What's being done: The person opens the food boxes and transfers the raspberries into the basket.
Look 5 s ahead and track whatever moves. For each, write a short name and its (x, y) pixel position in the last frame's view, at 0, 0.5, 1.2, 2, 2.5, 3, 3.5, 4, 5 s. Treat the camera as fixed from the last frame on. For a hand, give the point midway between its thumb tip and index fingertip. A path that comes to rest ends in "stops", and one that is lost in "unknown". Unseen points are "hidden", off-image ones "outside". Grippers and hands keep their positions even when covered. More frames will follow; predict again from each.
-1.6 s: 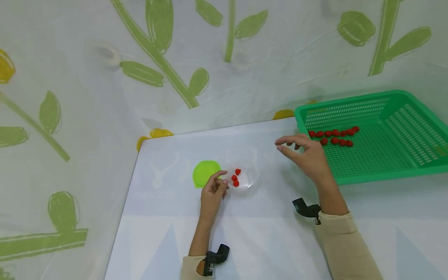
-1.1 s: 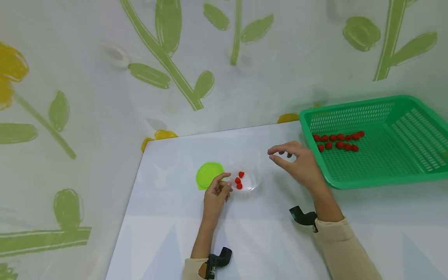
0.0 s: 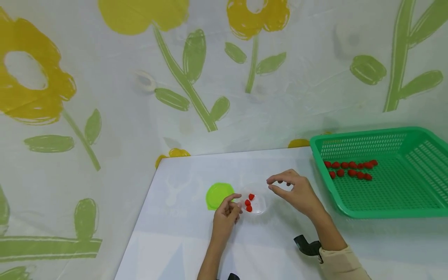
red raspberry: (251, 197) (251, 197) (251, 197) (250, 196) (249, 196) (253, 194) (266, 190) (304, 178) (371, 165)
right hand: (267, 185) (257, 195) (251, 198) (249, 197) (249, 197) (253, 195) (267, 194) (309, 182) (374, 165)

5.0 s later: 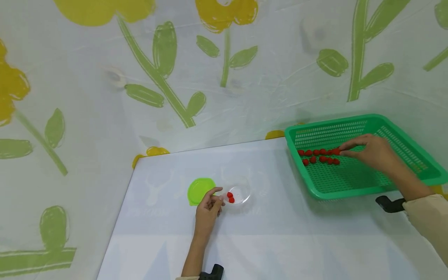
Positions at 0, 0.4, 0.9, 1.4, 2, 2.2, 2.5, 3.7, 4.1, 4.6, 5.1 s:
red raspberry: (337, 152) (341, 155) (342, 159) stops
right hand: (340, 152) (344, 155) (346, 158) (339, 153) (304, 161) (293, 165) (272, 173) (231, 191) (229, 194) (228, 196) (230, 200)

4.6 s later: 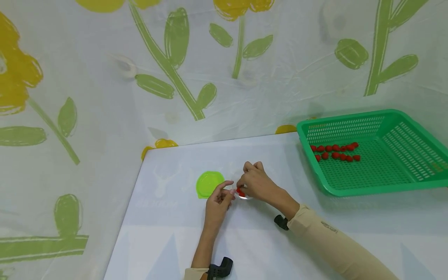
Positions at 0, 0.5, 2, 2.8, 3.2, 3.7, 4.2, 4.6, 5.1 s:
red raspberry: (239, 190) hidden (254, 175) (310, 152) (321, 153) (323, 162) stops
right hand: (237, 190) (240, 194) (255, 176) (315, 152) (325, 152) (323, 160) (322, 164) (320, 155) (302, 157)

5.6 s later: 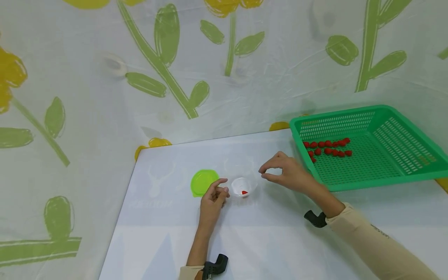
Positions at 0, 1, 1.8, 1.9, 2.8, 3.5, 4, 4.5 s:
red raspberry: (244, 192) (244, 192) (243, 193) (243, 192) (239, 181) (252, 168) (287, 154) (308, 148)
right hand: (260, 176) (243, 187) (241, 194) (242, 195) (240, 184) (253, 170) (290, 156) (312, 150)

